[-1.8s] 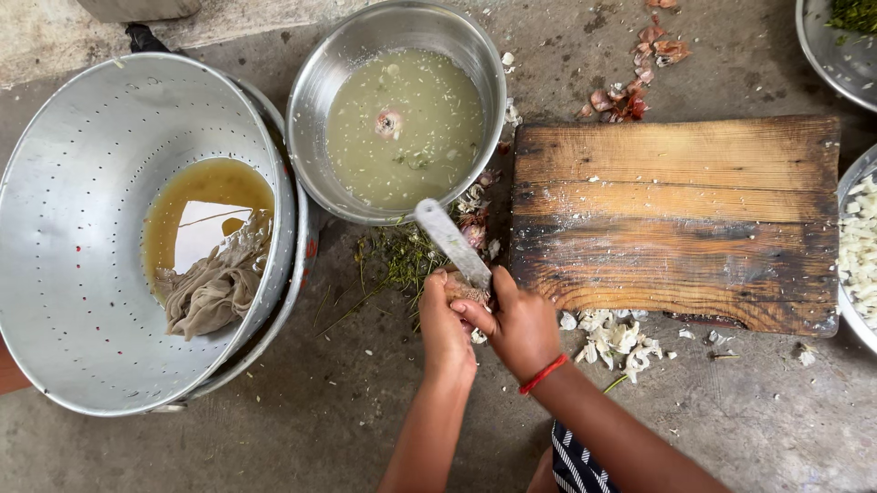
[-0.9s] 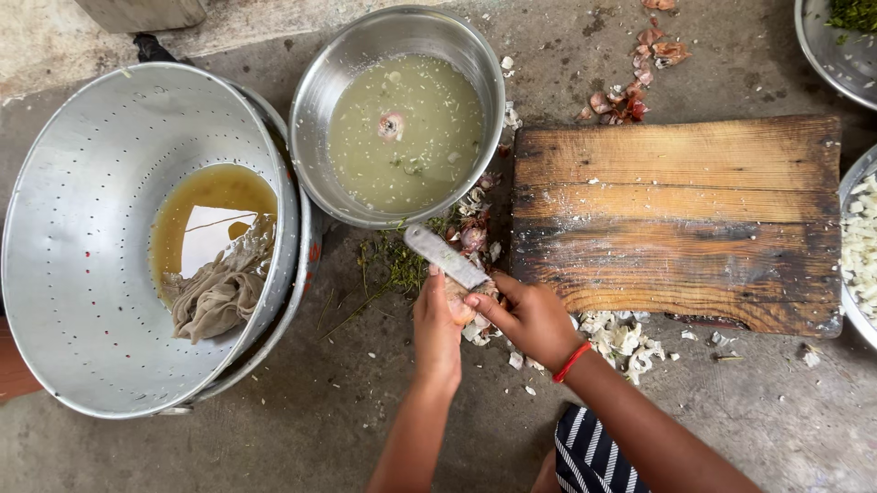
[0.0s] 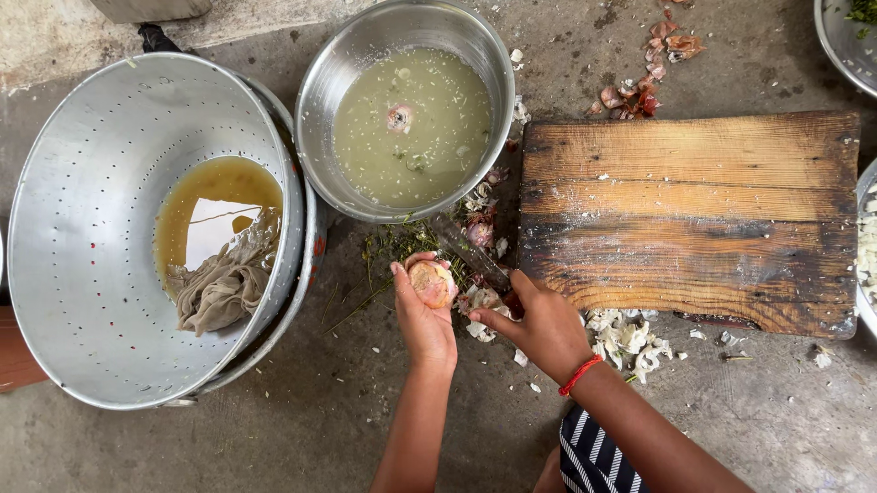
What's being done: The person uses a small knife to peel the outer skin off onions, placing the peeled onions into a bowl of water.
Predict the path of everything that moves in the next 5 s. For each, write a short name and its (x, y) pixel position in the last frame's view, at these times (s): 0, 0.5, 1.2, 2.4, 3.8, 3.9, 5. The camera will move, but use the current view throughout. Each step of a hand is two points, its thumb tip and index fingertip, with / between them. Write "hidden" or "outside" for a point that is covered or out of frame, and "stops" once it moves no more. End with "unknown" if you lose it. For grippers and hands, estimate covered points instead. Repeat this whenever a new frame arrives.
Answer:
small steel knife: (485, 266) (472, 261) (483, 258) (493, 278) (504, 283) (505, 284) (497, 263)
small red onion: (432, 283) (458, 288) (466, 288) (440, 273) (452, 272) (450, 271) (444, 286)
left hand: (393, 269)/(426, 259) (423, 274)/(452, 257) (431, 278)/(463, 263) (403, 269)/(428, 251) (425, 262)/(454, 255) (426, 262)/(453, 256) (433, 286)/(432, 269)
right hand: (474, 316)/(515, 303) (467, 301)/(498, 310) (477, 291)/(503, 301) (485, 325)/(518, 318) (507, 308)/(531, 327) (509, 310)/(531, 330) (480, 289)/(484, 295)

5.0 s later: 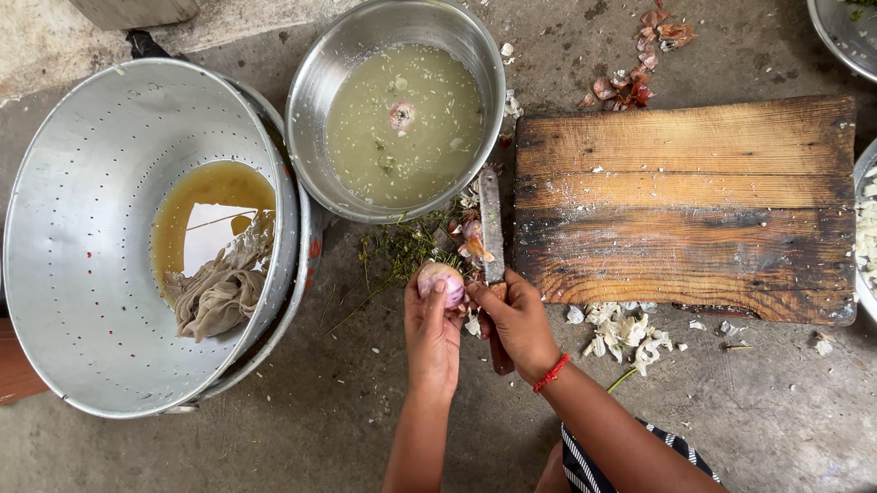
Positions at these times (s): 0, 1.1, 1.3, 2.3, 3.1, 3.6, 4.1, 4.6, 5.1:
small steel knife: (493, 260) (501, 272) (489, 277) (489, 271) (482, 319) (493, 271) (527, 266) (505, 276) (526, 274)
small red onion: (440, 285) (427, 294) (444, 307) (469, 303) (450, 281) (454, 281) (441, 281) (448, 285) (448, 264)
left hand: (429, 286)/(428, 268) (413, 299)/(420, 267) (426, 297)/(436, 263) (451, 291)/(468, 271) (423, 275)/(444, 259) (436, 281)/(438, 272) (423, 277)/(437, 274) (432, 289)/(432, 282) (466, 274)/(434, 252)
right hand: (476, 287)/(481, 293) (486, 301)/(517, 327) (482, 323)/(509, 316) (479, 326)/(515, 300) (484, 343)/(512, 342) (481, 323)/(507, 280) (520, 322)/(526, 308) (490, 303)/(494, 306) (522, 321)/(537, 307)

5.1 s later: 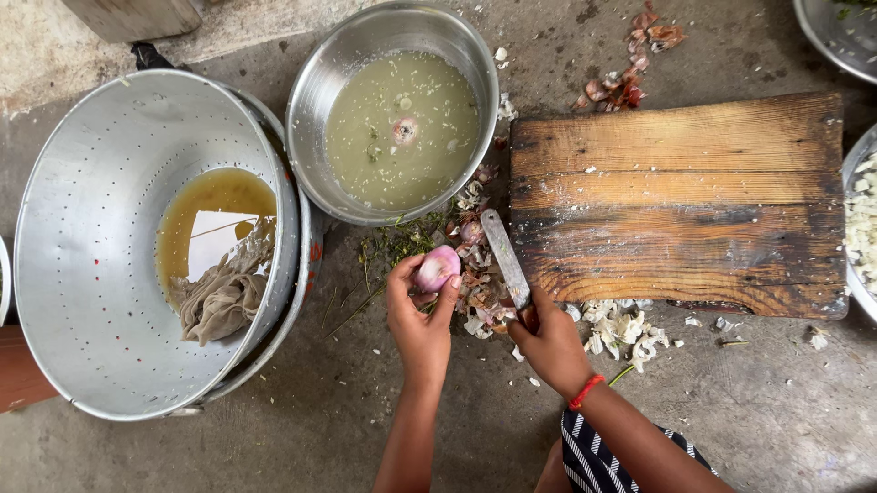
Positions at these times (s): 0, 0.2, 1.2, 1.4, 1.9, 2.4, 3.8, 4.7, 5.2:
small steel knife: (514, 277) (578, 277) hidden hidden hidden (732, 211) (466, 260) (474, 266) (472, 266)
small red onion: (437, 268) (432, 242) (397, 166) stops
small red onion: hidden hidden hidden hidden hidden (707, 246) (467, 290) (449, 280) (461, 288)
left hand: (453, 277)/(422, 256) (447, 252)/(418, 229) (428, 224)/(414, 205) (438, 239)/(425, 220) (476, 255)/(471, 242) (522, 242)/(550, 241) (429, 261)/(471, 267) (444, 290)/(444, 258) (421, 269)/(467, 269)
right hand: (512, 322)/(526, 308) (583, 325)/(597, 299) outside outside outside (691, 260)/(723, 228) (463, 310)/(505, 280) (480, 283)/(474, 312) (470, 298)/(497, 308)

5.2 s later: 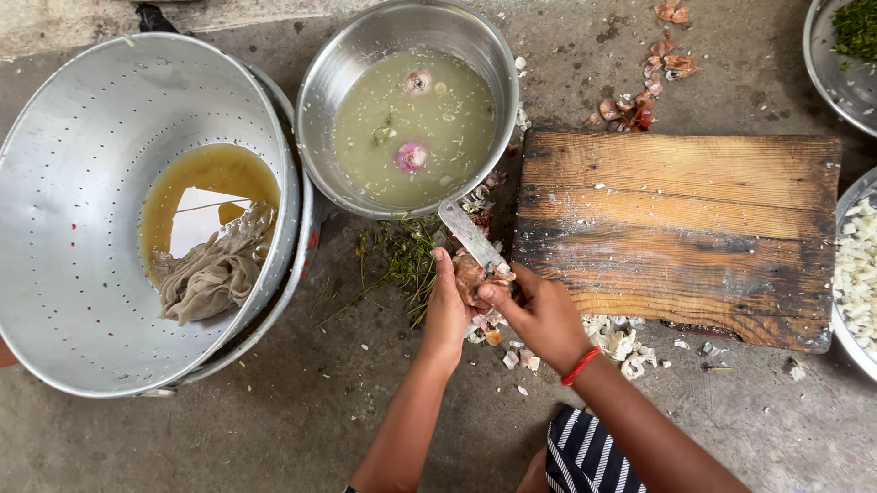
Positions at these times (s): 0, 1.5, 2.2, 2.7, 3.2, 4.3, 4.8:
small steel knife: (488, 256) (481, 255) (512, 264) (490, 273) (489, 262) (482, 255) (474, 260)
small red onion: (473, 278) (438, 277) (435, 279) (426, 289) (463, 293) (467, 288) (464, 280)
left hand: (436, 255)/(479, 260) (394, 263)/(443, 260) (400, 266)/(435, 268) (388, 278)/(426, 274) (436, 273)/(467, 275) (447, 272)/(471, 275) (442, 264)/(456, 249)
right hand: (485, 288)/(508, 301) (466, 312)/(499, 274) (493, 299)/(496, 303) (488, 316)/(499, 295) (468, 316)/(509, 297) (473, 288)/(494, 301) (478, 291)/(480, 300)

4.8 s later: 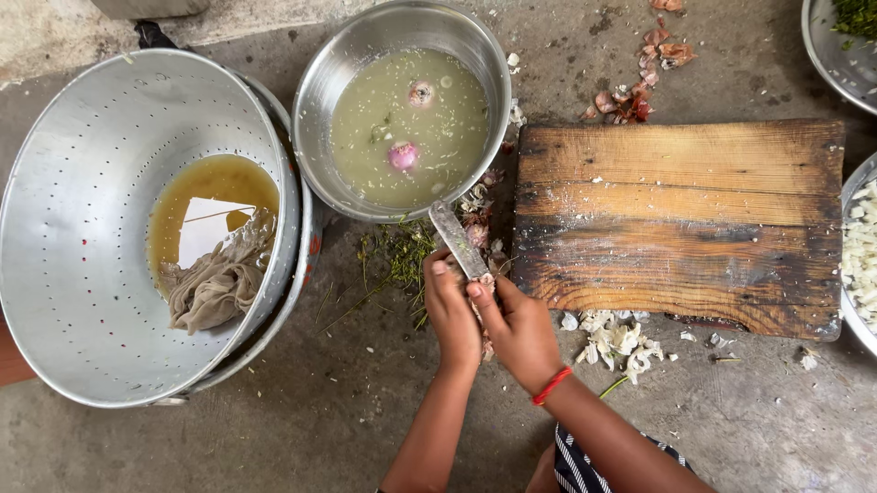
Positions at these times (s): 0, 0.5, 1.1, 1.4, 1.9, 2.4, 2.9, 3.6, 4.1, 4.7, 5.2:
small steel knife: (471, 260) (486, 272) (476, 253) (469, 260) (473, 264) (479, 258) (454, 300) (480, 253) (452, 297) (484, 270) (486, 245)
small red onion: (462, 281) (449, 274) (462, 282) (470, 286) (468, 292) (470, 283) (461, 259) (471, 279) (468, 265) (449, 268) (470, 270)
left hand: (438, 265)/(453, 250) (423, 265)/(457, 257) (434, 261)/(458, 258) (447, 266)/(468, 265) (445, 276)/(468, 273) (452, 263)/(481, 259) (446, 250)/(460, 246) (447, 255)/(467, 254) (439, 257)/(463, 259) (437, 262)/(442, 244) (463, 280)/(467, 246)
right hand: (476, 292)/(480, 300) (481, 314)/(496, 302) (463, 308)/(508, 284) (463, 307)/(507, 281) (460, 305)/(498, 291) (483, 289)/(488, 295) (472, 320)/(497, 310) (468, 304)/(506, 277) (465, 322)/(500, 308) (481, 311)/(517, 300) (470, 286)/(503, 286)

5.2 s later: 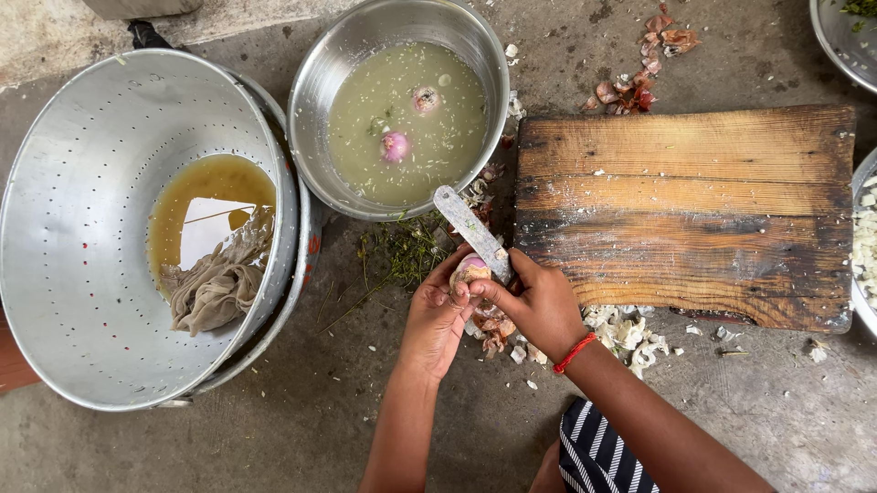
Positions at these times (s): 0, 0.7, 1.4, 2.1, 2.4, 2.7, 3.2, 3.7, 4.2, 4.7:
small steel knife: (488, 248) (480, 258) (486, 247) (493, 251) (482, 255) (494, 251) (495, 248) (493, 257) (472, 271) (483, 281)
small red onion: (471, 274) (469, 281) (471, 277) (468, 274) (467, 274) (466, 272) (465, 277) (454, 281) (457, 284) (451, 281)
left hand: (464, 285)/(469, 249) (476, 288)/(475, 252) (479, 284)/(469, 250) (442, 269)/(464, 242) (461, 280)/(465, 252) (459, 279)/(457, 247) (459, 283)/(455, 250) (448, 289)/(446, 256) (466, 289)/(462, 256) (458, 291)/(449, 254)
right hand: (472, 289)/(506, 288) (480, 285)/(505, 286) (486, 275)/(501, 285) (480, 292)/(509, 287) (472, 287)/(494, 281) (490, 280)/(500, 282) (501, 273)/(505, 288) (473, 306)/(508, 295) (469, 295)/(493, 287) (475, 319)/(499, 302)

